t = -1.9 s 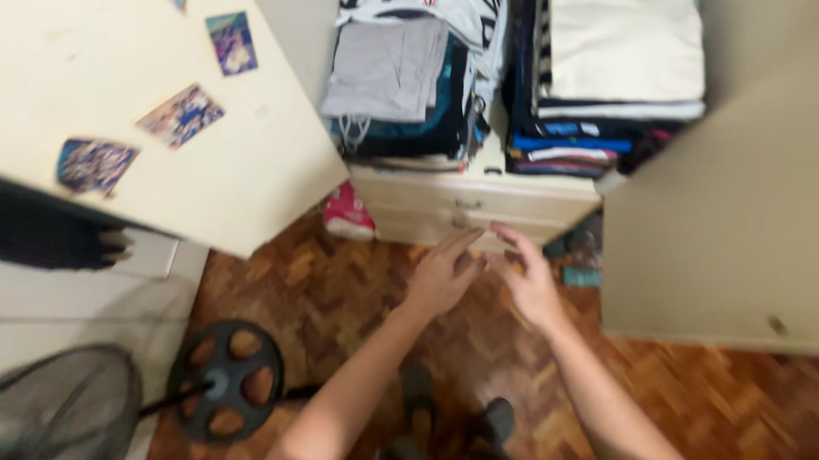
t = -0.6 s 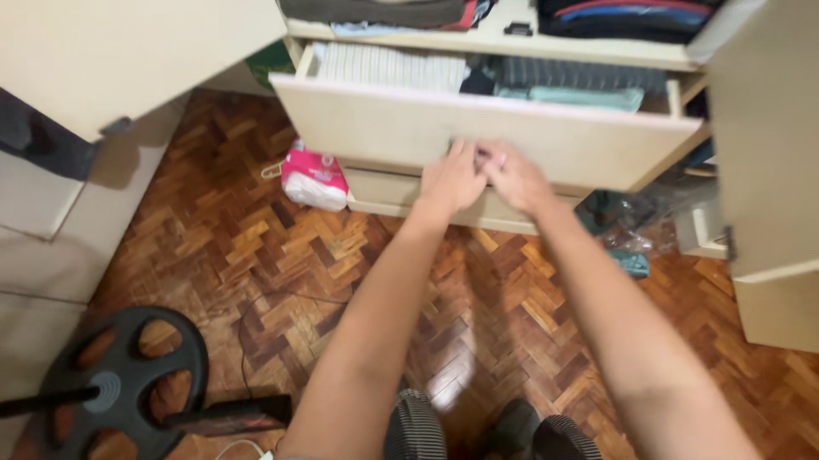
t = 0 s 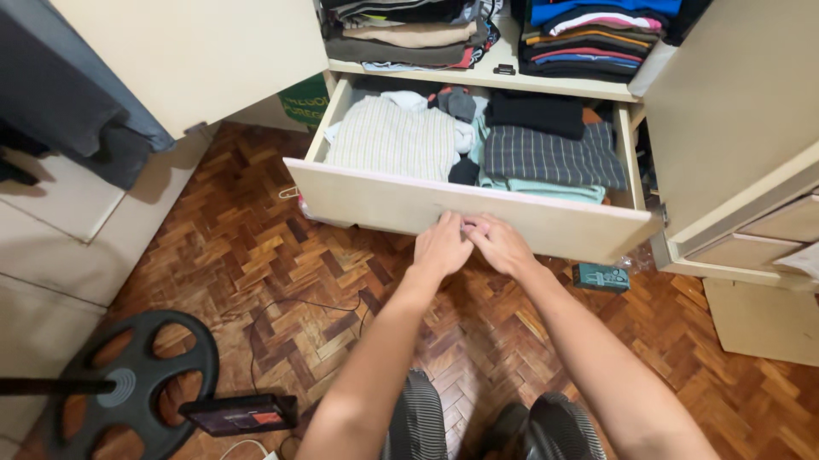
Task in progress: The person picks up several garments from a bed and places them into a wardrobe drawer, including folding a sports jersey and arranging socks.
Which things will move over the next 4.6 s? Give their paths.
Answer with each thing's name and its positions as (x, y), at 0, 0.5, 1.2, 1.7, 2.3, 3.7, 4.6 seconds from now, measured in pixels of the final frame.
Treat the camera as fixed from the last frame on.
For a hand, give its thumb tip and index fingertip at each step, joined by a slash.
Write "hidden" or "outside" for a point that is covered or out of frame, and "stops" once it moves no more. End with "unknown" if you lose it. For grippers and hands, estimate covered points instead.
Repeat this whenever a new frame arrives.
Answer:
orange, gray and black sock: (453, 102) (453, 102) (504, 100) outside outside outside outside
left hand: (481, 228)/(460, 224) (454, 187)/(468, 193) (506, 90)/(494, 95) outside outside outside outside
right hand: (468, 229)/(465, 220) (476, 214)/(468, 201) (613, 194)/(601, 184) outside outside outside outside

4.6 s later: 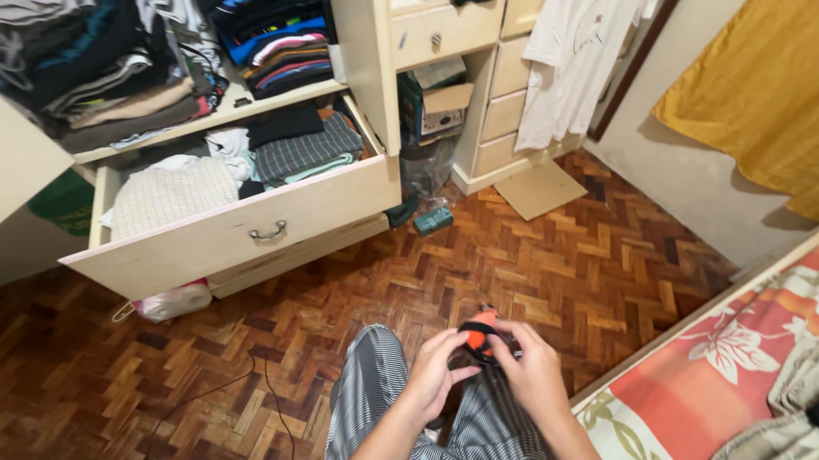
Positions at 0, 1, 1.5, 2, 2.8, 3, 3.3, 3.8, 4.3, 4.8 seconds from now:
orange, gray and black sock: (479, 337) (408, 326) (347, 301) (240, 168) (224, 137) stops
orange, gray and black sock: (479, 337) (400, 327) (340, 300) (237, 167) (224, 137) stops
left hand: (457, 336)/(469, 333) (350, 313)/(374, 302) (315, 284)/(320, 270) (231, 162)/(225, 157) (361, 191)/(386, 187) (456, 229)/(478, 223) (582, 318)/(598, 304) (621, 392)/(637, 376) (626, 419)/(641, 408) outside/(623, 459)
right hand: (493, 339)/(496, 323) (422, 289)/(411, 292) (359, 276)/(348, 270) (345, 256)/(340, 247) (435, 256)/(431, 250) (509, 266)/(504, 261) (633, 329)/(627, 321) outside outside outside

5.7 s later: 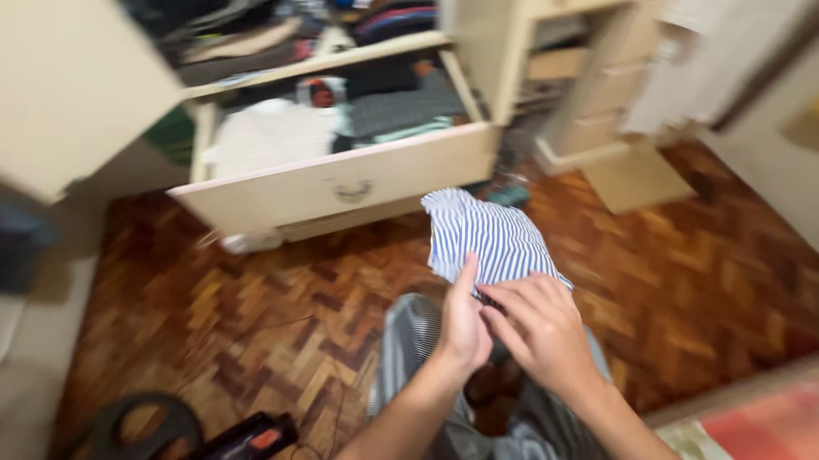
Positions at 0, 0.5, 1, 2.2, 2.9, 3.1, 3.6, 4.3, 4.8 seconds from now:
blue and white striped shorts: (493, 245) (294, 164) (259, 121) hidden hidden hidden hidden (273, 127) (273, 127)
left hand: (467, 259)/(501, 257) (265, 182)/(307, 161) (225, 138)/(224, 140) (651, 207)/(658, 164) outside outside (706, 356)/(723, 323) (422, 230)/(413, 204) (256, 365)/(232, 347)
right hand: (493, 314)/(492, 291) (365, 155)/(339, 178) (303, 120)/(309, 91) (696, 258)/(708, 232) outside outside outside (508, 207)/(501, 191) (290, 317)/(269, 311)

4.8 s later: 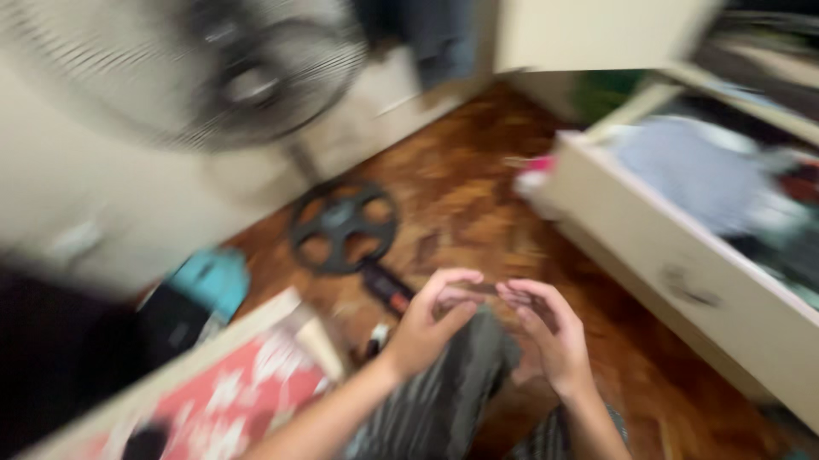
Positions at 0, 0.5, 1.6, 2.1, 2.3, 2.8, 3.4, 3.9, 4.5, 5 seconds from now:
black rolled sock bundle: hidden outside (218, 384) (356, 305) (405, 292) (508, 256) (779, 217) (785, 231) hidden hidden
left hand: (471, 305)/(475, 276) (215, 407)/(214, 380) (248, 389)/(256, 373) (360, 309)/(368, 294) (399, 277)/(408, 273) (478, 236)/(482, 249) (729, 243)/(730, 203) (699, 253)/(704, 223) (466, 274)/(466, 245) (254, 388)/(248, 372)
right hand: (520, 307)/(514, 284) (278, 388)/(263, 369) (239, 388)/(237, 353) (392, 287)/(392, 276) (402, 290)/(414, 268) (512, 254)/(530, 240) (782, 213)/outside (783, 247)/outside (495, 248)/(492, 242) (308, 340)/(299, 330)

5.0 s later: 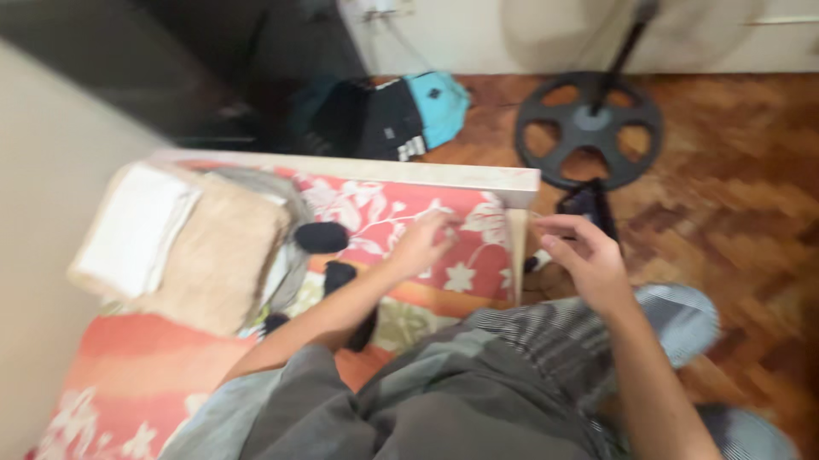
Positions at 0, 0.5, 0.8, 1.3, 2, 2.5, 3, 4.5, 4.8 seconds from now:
black rolled sock bundle: (321, 236) (342, 237) (418, 219) outside outside outside outside hidden hidden
left hand: (457, 236)/(461, 220) (341, 249)/(343, 215) (416, 207)/(414, 199) outside outside outside outside (540, 216)/(551, 176) (412, 238)/(415, 224)
right hand: (548, 241)/(542, 225) (552, 264)/(548, 245) (579, 277)/(575, 260) outside outside outside outside (664, 237)/(660, 209) (530, 233)/(520, 211)

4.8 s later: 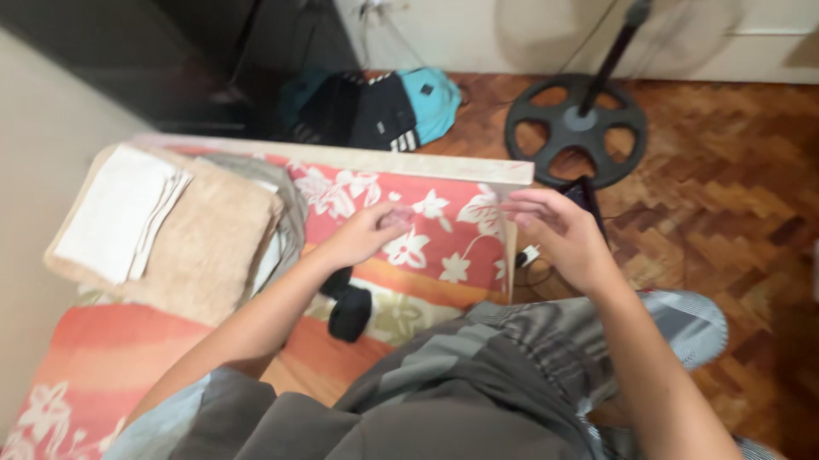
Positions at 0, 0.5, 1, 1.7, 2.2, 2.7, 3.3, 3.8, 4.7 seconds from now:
dark gray rolled sock bundle: (335, 282) (339, 271) (518, 240) outside outside outside outside outside hidden
left hand: (405, 225)/(409, 211) (354, 272)/(344, 241) (525, 225)/(529, 219) outside outside outside outside outside (634, 209)/(742, 169)
right hand: (522, 219)/(513, 198) (497, 240)/(489, 222) (554, 252)/(562, 236) outside outside outside outside outside outside

